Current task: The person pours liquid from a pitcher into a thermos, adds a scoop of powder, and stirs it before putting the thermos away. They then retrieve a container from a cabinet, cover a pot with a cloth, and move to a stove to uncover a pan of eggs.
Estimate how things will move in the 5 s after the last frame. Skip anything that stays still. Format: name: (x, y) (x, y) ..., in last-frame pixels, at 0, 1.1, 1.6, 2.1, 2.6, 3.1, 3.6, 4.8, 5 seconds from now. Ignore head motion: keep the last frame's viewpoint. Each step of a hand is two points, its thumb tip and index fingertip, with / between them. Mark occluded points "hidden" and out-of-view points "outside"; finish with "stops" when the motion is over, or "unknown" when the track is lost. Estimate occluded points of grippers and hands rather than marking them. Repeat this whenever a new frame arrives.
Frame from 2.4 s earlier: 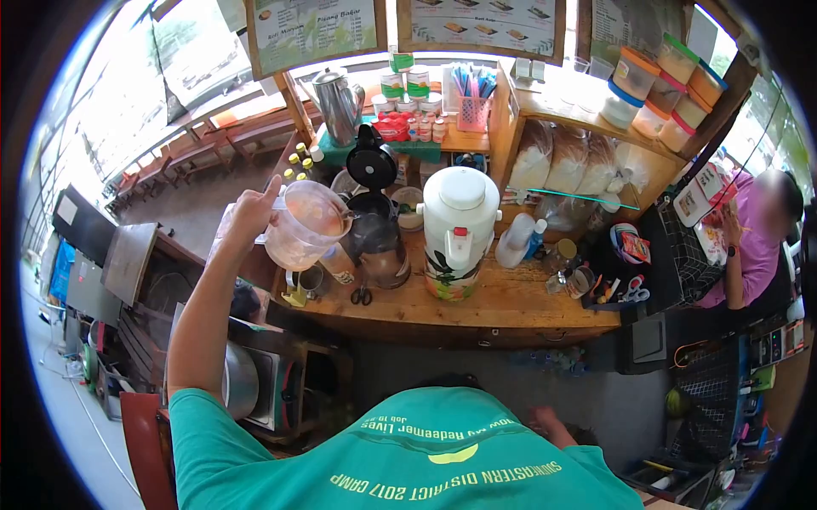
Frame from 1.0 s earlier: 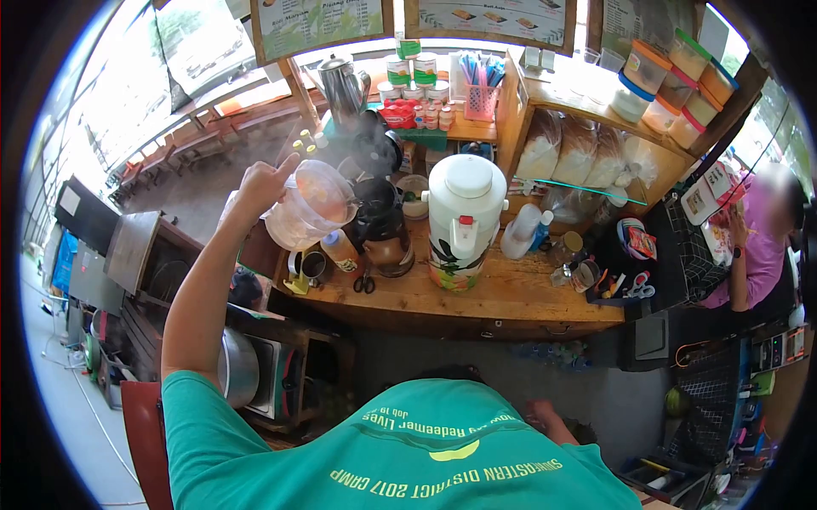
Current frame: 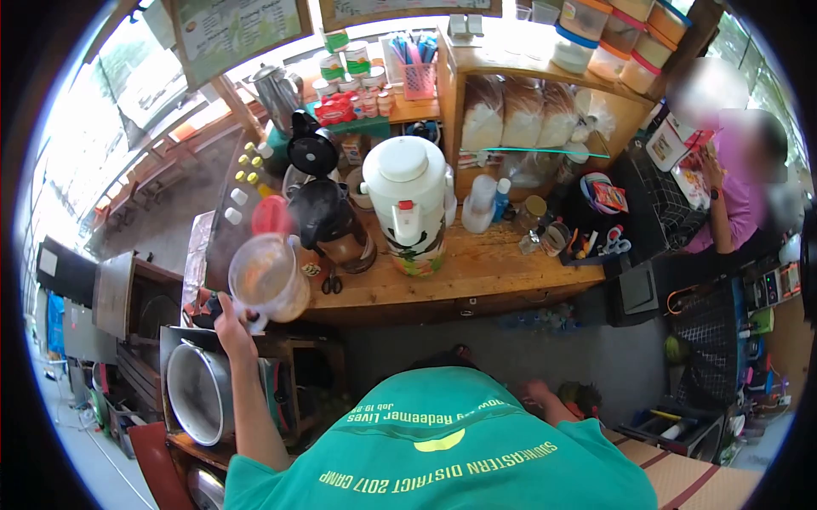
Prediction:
clear plastic pitcher: (269, 280) (486, 258) stops
metal pump tube with black top: hidden hidden (282, 182) (293, 176) (226, 187) (252, 239) (312, 196) (306, 199) hidden
left hand: (220, 295)/(239, 311) (457, 268)/(460, 280) (264, 201)/(258, 199) (297, 186)/(285, 181) (223, 208)/(209, 203) (232, 253)/(215, 240) (321, 204)/(313, 180) (307, 123)/(300, 118) (301, 209)/(294, 193)
right hand: (520, 382)/(519, 386) (540, 381)/(540, 381) (525, 370)/(521, 368) (491, 388)/(489, 387) (504, 371)/(502, 370) (557, 377)/(556, 382) (549, 384)/(548, 383) (506, 383)/(506, 384) (505, 357)/(510, 354)

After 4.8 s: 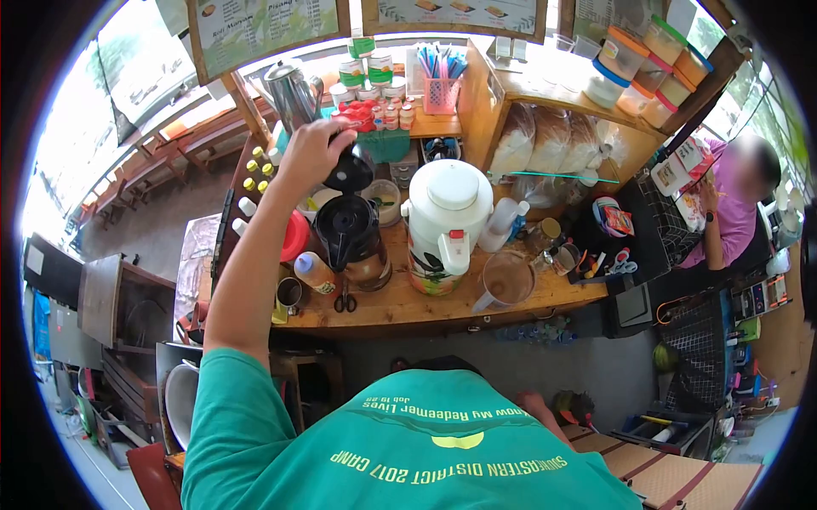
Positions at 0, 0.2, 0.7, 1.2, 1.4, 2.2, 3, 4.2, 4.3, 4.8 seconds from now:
clear plastic pitcher: (506, 280) (506, 280) (506, 280) (506, 280) (506, 280) (506, 280) (487, 306) (363, 359) (360, 358) (343, 338)
left hand: (351, 136)/(339, 129) (341, 232)/(335, 214) (375, 267)/(361, 241) (473, 239)/(414, 172) (468, 235)/(414, 169) (487, 310)/(477, 307) (477, 341)/(468, 343) (357, 396)/(353, 401) (354, 397)/(351, 401) (326, 387)/(329, 382)
right hand: (516, 396)/(515, 396) (520, 372)/(523, 369) (508, 237)/(516, 204) (475, 230)/(473, 175) (477, 227)/(472, 174) (485, 120)/(465, 155) (491, 194)/(482, 180) (555, 253)/(552, 246) (550, 304)/(551, 306) (543, 359)/(548, 360)

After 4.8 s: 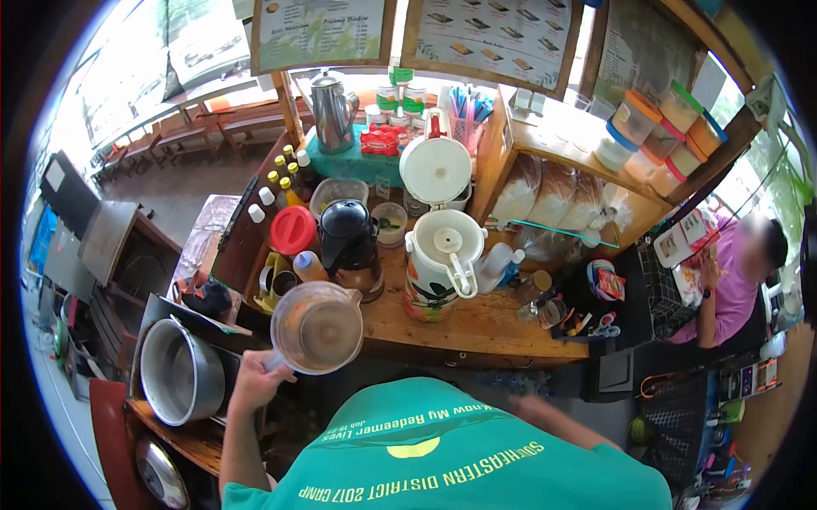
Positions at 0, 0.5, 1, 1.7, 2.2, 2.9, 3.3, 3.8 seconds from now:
clear plastic pitcher: (317, 329) (351, 281) (375, 270) (387, 248) (398, 240) (402, 237) (409, 238) (413, 235)
white plastic pump tube: (448, 242) (449, 245) (449, 239) (504, 206) (515, 212) (512, 217) (513, 216) (521, 216)
left hand: (290, 369)/(294, 366) (315, 312)/(313, 314) (340, 298)/(334, 299) (358, 234)/(340, 235) (372, 221)/(351, 221) (384, 213)/(361, 210) (397, 208)/(373, 206) (408, 200)/(391, 195)
right hand: (508, 405)/(513, 406) (441, 253)/(463, 243) (442, 248)/(461, 230) (498, 214)/(517, 205) (508, 226)/(527, 212) (509, 230)/(522, 213) (510, 230)/(524, 212) (519, 229)/(534, 218)

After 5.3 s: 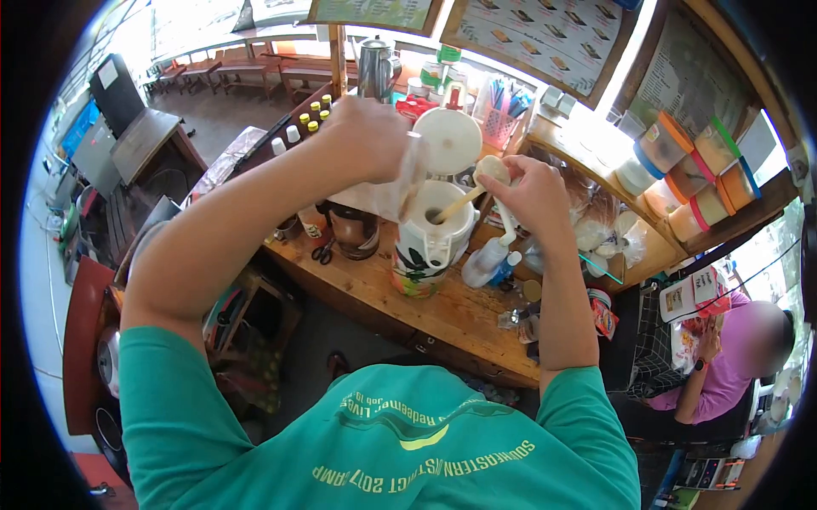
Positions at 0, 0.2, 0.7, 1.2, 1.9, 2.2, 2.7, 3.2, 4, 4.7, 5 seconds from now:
clear plastic pitcher: (380, 185) (275, 169) (147, 260) (148, 266) (159, 264) (166, 263) (155, 267) (130, 244) (331, 227) (372, 210) (371, 204)
white plastic pump tube: (489, 177) (472, 175) (449, 179) (457, 187) (456, 192) (458, 190) (460, 187) (460, 188) (497, 202) (516, 210) (514, 207)
left hand: (377, 156)/(372, 146) (234, 172)/(222, 166) (143, 260)/(135, 266) (156, 277)/(154, 279) (172, 266)/(167, 273) (166, 263)/(165, 274) (140, 269)/(147, 280) (110, 265)/(117, 276) (277, 207)/(273, 239) (347, 162)/(338, 188) (350, 156)/(337, 180)
right hand: (484, 178)/(506, 177) (466, 179)/(490, 170) (442, 174)/(466, 171) (452, 176)/(476, 178) (447, 186)/(480, 184) (449, 182)/(479, 182) (452, 176)/(478, 176) (456, 183)/(477, 177) (488, 205)/(514, 193) (505, 217)/(525, 205) (503, 215)/(523, 202)

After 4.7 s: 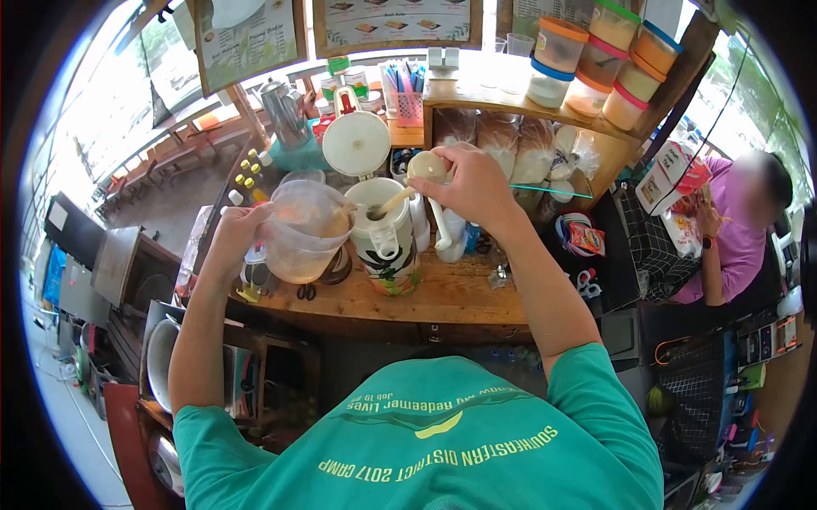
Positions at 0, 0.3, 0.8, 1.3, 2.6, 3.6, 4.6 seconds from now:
clear plastic pitcher: (308, 232) (304, 227) (302, 224) (302, 217) (303, 207) (314, 201) (193, 265)
white plastic pump tube: (426, 173) (424, 172) (416, 173) (415, 177) (412, 177) (418, 181) (375, 180)
left hand: (269, 203)/(272, 227) (269, 196)/(268, 221) (270, 190)/(264, 215) (275, 177)/(267, 203) (307, 129)/(285, 179) (352, 127)/(336, 130) (150, 244)/(164, 276)
right hand: (415, 184)/(436, 164) (414, 184)/(433, 163) (405, 184)/(426, 167) (404, 187)/(425, 172) (403, 188)/(422, 172) (410, 192)/(427, 173) (367, 187)/(396, 179)

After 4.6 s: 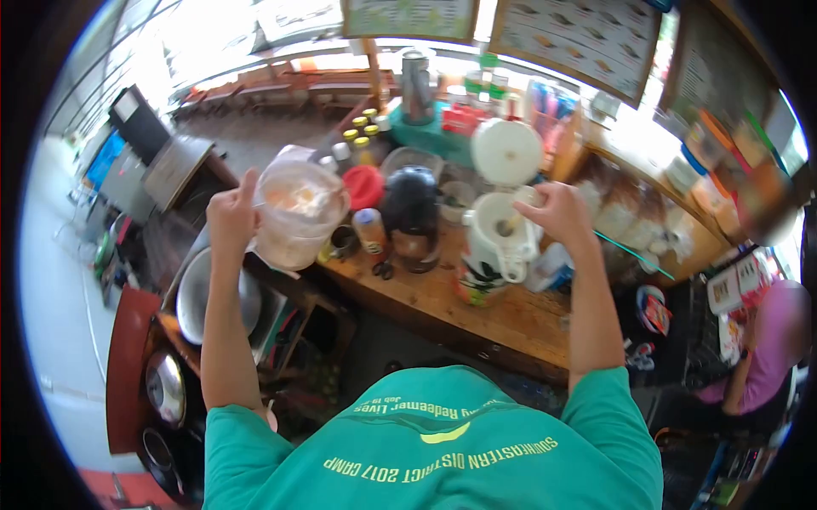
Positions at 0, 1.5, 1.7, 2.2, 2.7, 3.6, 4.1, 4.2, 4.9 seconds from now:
clear plastic pitcher: (297, 214) (205, 282) (189, 272) (293, 236) (441, 231) (454, 215) (455, 213) (455, 213) (463, 210)
white plastic pump tube: (526, 201) (520, 195) (525, 197) (557, 213) (572, 237) stops
left hand: (252, 173)/(256, 213) (180, 285)/(194, 298) (161, 280)/(175, 294) (235, 223)/(244, 246) (408, 188)/(397, 219) (480, 159)/(437, 180) (486, 158)/(445, 172) (488, 156)/(446, 170) (505, 153)/(463, 163)
right hand: (519, 207)/(544, 208) (514, 189)/(537, 187) (517, 196)/(539, 193) (551, 211)/(570, 204) (566, 242)/(586, 227) stops

